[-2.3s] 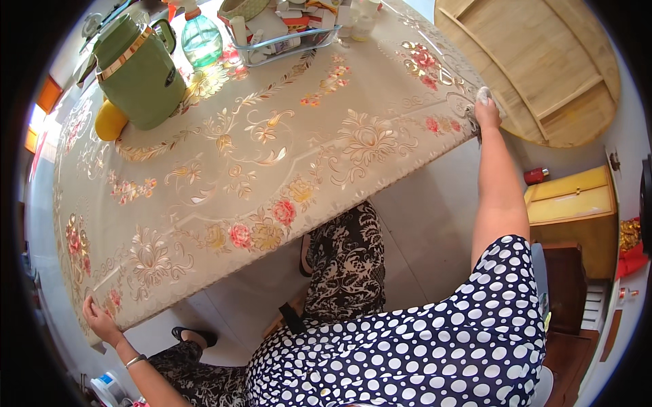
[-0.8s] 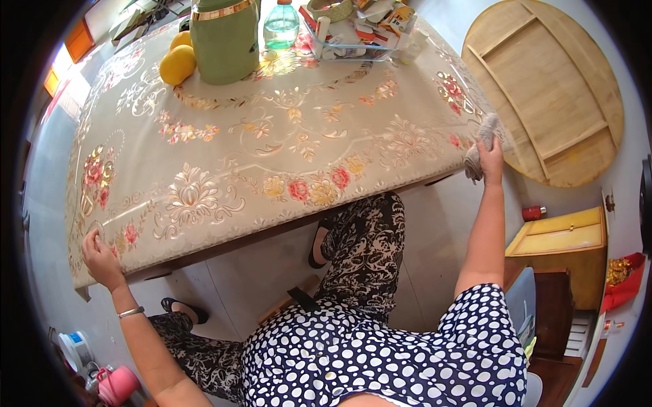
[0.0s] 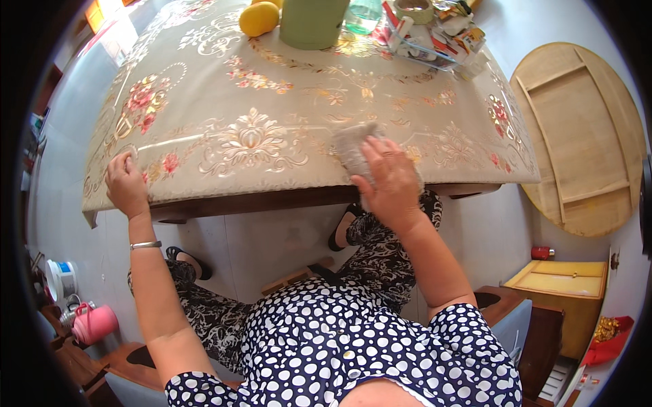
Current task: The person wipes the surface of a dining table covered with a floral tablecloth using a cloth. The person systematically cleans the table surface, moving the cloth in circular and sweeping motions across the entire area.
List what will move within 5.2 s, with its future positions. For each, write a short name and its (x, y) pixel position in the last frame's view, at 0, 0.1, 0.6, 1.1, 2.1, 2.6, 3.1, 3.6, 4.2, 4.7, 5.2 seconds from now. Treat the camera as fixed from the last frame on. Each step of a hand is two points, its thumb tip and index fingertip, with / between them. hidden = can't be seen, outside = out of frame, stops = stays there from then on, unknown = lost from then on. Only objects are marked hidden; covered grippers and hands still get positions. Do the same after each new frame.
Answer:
gray wiping cloth: (362, 151) (319, 152) (173, 178) (367, 160) (264, 78) (122, 117) (109, 206) (286, 178) (194, 181) (104, 193) (117, 200)
left hand: (127, 159)/(127, 154) (128, 158)/(129, 154) (129, 159)/(130, 154) (132, 159)/(131, 155) (88, 206)/(85, 205) (77, 209)/(75, 207) (76, 210)/(74, 210) (75, 211)/(73, 210) (75, 206)/(73, 206) (74, 207)/(72, 205) (75, 201)/(73, 200)
right hand: (356, 175)/(369, 144) (315, 180)/(324, 146) (174, 197)/(160, 172) (371, 171)/(374, 141) (262, 88)/(268, 63) (119, 125)/(122, 103) (124, 211)/(106, 201) (301, 197)/(273, 167) (212, 192)/(181, 176) (113, 207)/(91, 196) (136, 211)/(113, 192)

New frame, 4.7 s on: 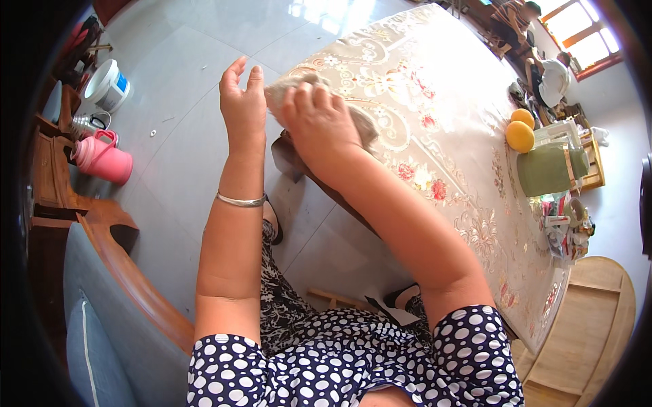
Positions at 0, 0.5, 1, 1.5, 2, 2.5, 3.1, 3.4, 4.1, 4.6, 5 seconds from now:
gray wiping cloth: (314, 105) (341, 140) (504, 274) (517, 211) (349, 87) (438, 97) (529, 249) (527, 238) (476, 118) (372, 49) (386, 49)
left hand: (256, 68)/(246, 60) (262, 63)/(252, 57) (252, 66)/(241, 60) (256, 64)/(245, 58) (251, 63)/(241, 58) (240, 65)/(230, 60) (235, 66)/(228, 63) (225, 69)/(216, 65) (246, 67)/(235, 63) stops
right hand: (306, 127)/(295, 87) (351, 173)/(347, 129) (502, 280)/(515, 265) (512, 212)/(522, 206) (338, 94)/(352, 72) (436, 97)/(446, 86) (525, 249)/(533, 244) (524, 234)/(532, 233) (472, 110)/(484, 107) (367, 50)/(372, 42) (382, 50)/(388, 39)

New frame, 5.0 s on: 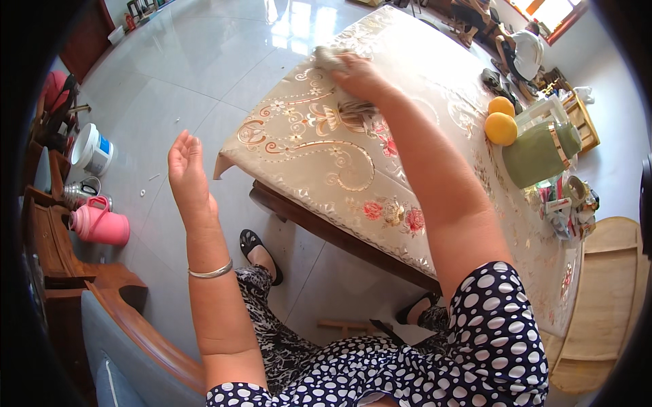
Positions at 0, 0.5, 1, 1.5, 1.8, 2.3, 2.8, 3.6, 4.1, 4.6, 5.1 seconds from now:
gray wiping cloth: (337, 71) (445, 108) (528, 236) (506, 207) (401, 130) (312, 102) (512, 213) (496, 231) (308, 164) (337, 189) (520, 270)
right hand: (333, 74)/(339, 59) (441, 111)/(451, 101) (528, 235)/(534, 227) (502, 214)/(511, 200) (397, 141)/(407, 120) (307, 114)/(318, 94) (508, 219)/(516, 207) (493, 241)/(506, 223) (303, 181)/(310, 145) (339, 210)/(344, 176) (519, 273)/(528, 261)

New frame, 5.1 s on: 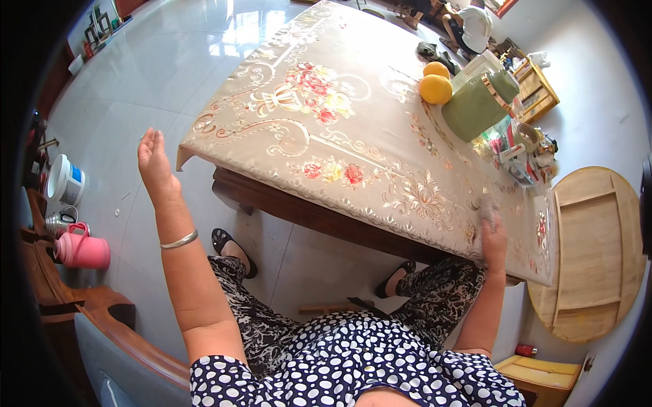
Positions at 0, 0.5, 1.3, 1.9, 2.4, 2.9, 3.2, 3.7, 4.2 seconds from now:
gray wiping cloth: (484, 219) (429, 175) (365, 91) (424, 200) (512, 234) (390, 169) (263, 150) (209, 141) (409, 204)
right hand: (483, 221)/(491, 210) (428, 187)/(437, 167) (360, 94)/(371, 79) (429, 215)/(434, 188) (509, 233)/(515, 225) (393, 188)/(396, 160) (270, 165)/(265, 133) (212, 161)/(206, 134) (414, 220)/(416, 192)

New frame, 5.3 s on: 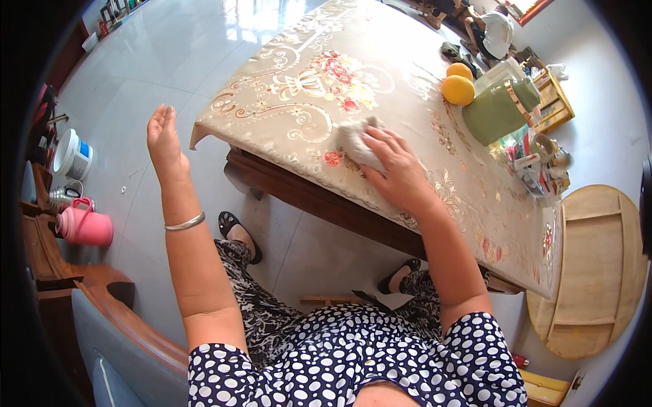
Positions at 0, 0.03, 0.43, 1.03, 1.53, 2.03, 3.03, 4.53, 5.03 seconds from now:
gray wiping cloth: (364, 146) (350, 140) (251, 107) (419, 134) (526, 245) (487, 171) (409, 99) (424, 151) (267, 116)
right hand: (371, 169)/(372, 137) (357, 165)/(357, 131) (252, 130)/(249, 101) (420, 147)/(425, 126) (523, 241)/(529, 236) (485, 173)/(493, 165) (408, 105)/(415, 91) (423, 166)/(431, 143) (266, 135)/(267, 103)

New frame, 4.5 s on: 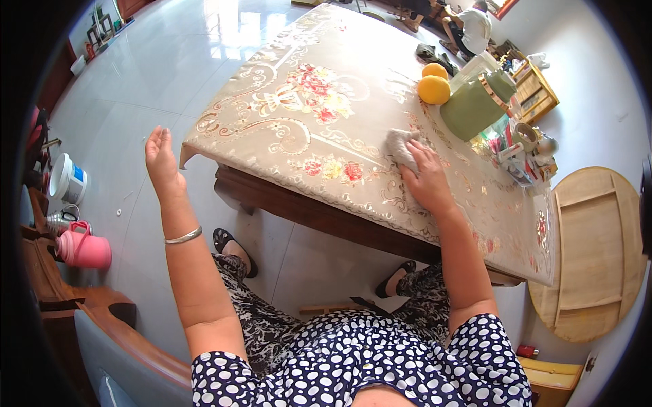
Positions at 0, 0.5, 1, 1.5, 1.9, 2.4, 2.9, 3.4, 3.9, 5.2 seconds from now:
gray wiping cloth: (404, 153) (250, 132) (316, 112) (490, 209) (519, 248) (434, 216) (259, 158) (224, 156) (441, 222) (226, 115)
left hand: (165, 129)/(160, 128) (162, 129)/(158, 126) (161, 128)/(157, 126) (168, 126)/(164, 125) (169, 126)/(164, 126) (164, 128)/(160, 128) (154, 131)/(152, 129) (151, 132)/(150, 129) (161, 131)/(156, 130) (128, 154)/(125, 155)
right hand: (404, 168)/(411, 144) (250, 150)/(250, 120) (319, 128)/(322, 104) (485, 211)/(492, 200) (519, 244)/(526, 243) (433, 231)/(442, 207) (264, 177)/(252, 148) (236, 179)/(225, 146) (443, 230)/(449, 206) (228, 139)/(224, 113)

